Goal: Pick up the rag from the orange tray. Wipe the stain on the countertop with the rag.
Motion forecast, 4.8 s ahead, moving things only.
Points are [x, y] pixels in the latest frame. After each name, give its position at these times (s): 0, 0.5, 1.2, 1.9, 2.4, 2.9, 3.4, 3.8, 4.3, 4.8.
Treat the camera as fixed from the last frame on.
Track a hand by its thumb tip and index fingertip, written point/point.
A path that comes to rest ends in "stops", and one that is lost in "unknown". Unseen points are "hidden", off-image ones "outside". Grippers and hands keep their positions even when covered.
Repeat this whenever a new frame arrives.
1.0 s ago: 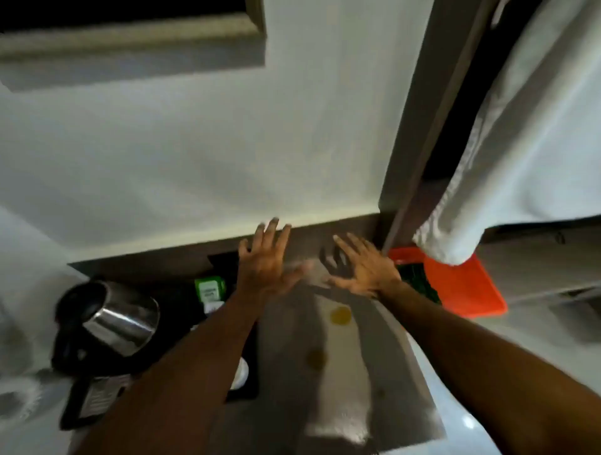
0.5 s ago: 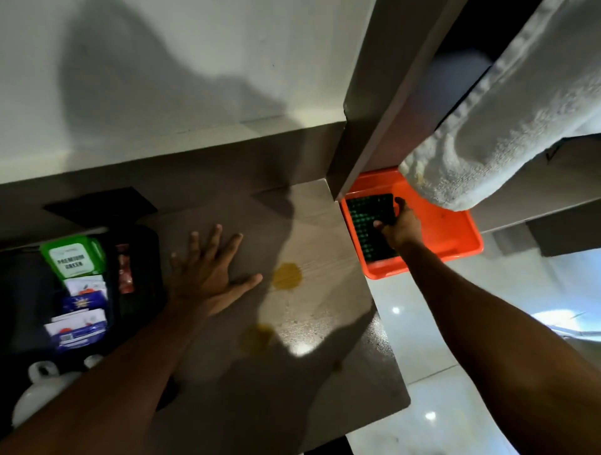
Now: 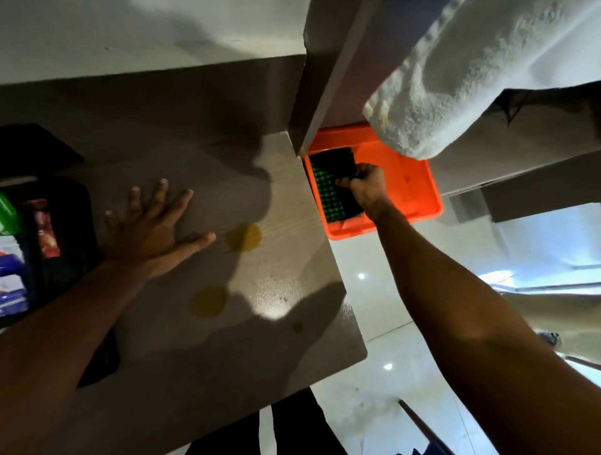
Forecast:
green checkered rag: [336, 184] [251, 214] [278, 221] [215, 268] [256, 297] [305, 297] [226, 249] [224, 212] [265, 323] [203, 257]
left hand: [211, 235]/[185, 189] [211, 243]/[185, 218] [212, 380]/[169, 334] [208, 386]/[170, 340] [205, 393]/[167, 345] stops
right hand: [336, 188]/[343, 179] [255, 239]/[252, 205] [254, 236]/[244, 209] [191, 291]/[178, 261] [242, 335]/[216, 312] [281, 325]/[269, 291] [185, 257]/[195, 222] [202, 238]/[194, 210] [243, 375]/[227, 336] [181, 294]/[169, 258]

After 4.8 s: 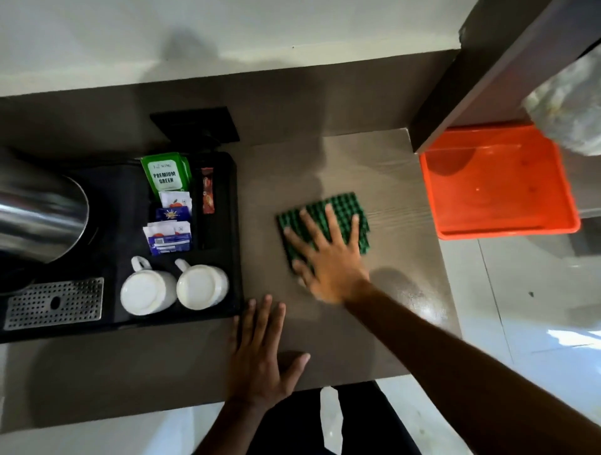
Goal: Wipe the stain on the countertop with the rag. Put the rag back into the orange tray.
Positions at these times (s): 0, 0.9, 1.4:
green checkered rag: [323, 232] [462, 307] [464, 187]
left hand: [305, 353]/[280, 305] [331, 339]/[308, 302] [409, 277]/[375, 235]
right hand: [296, 263]/[290, 230] [472, 302]/[465, 298] [475, 167]/[465, 168]

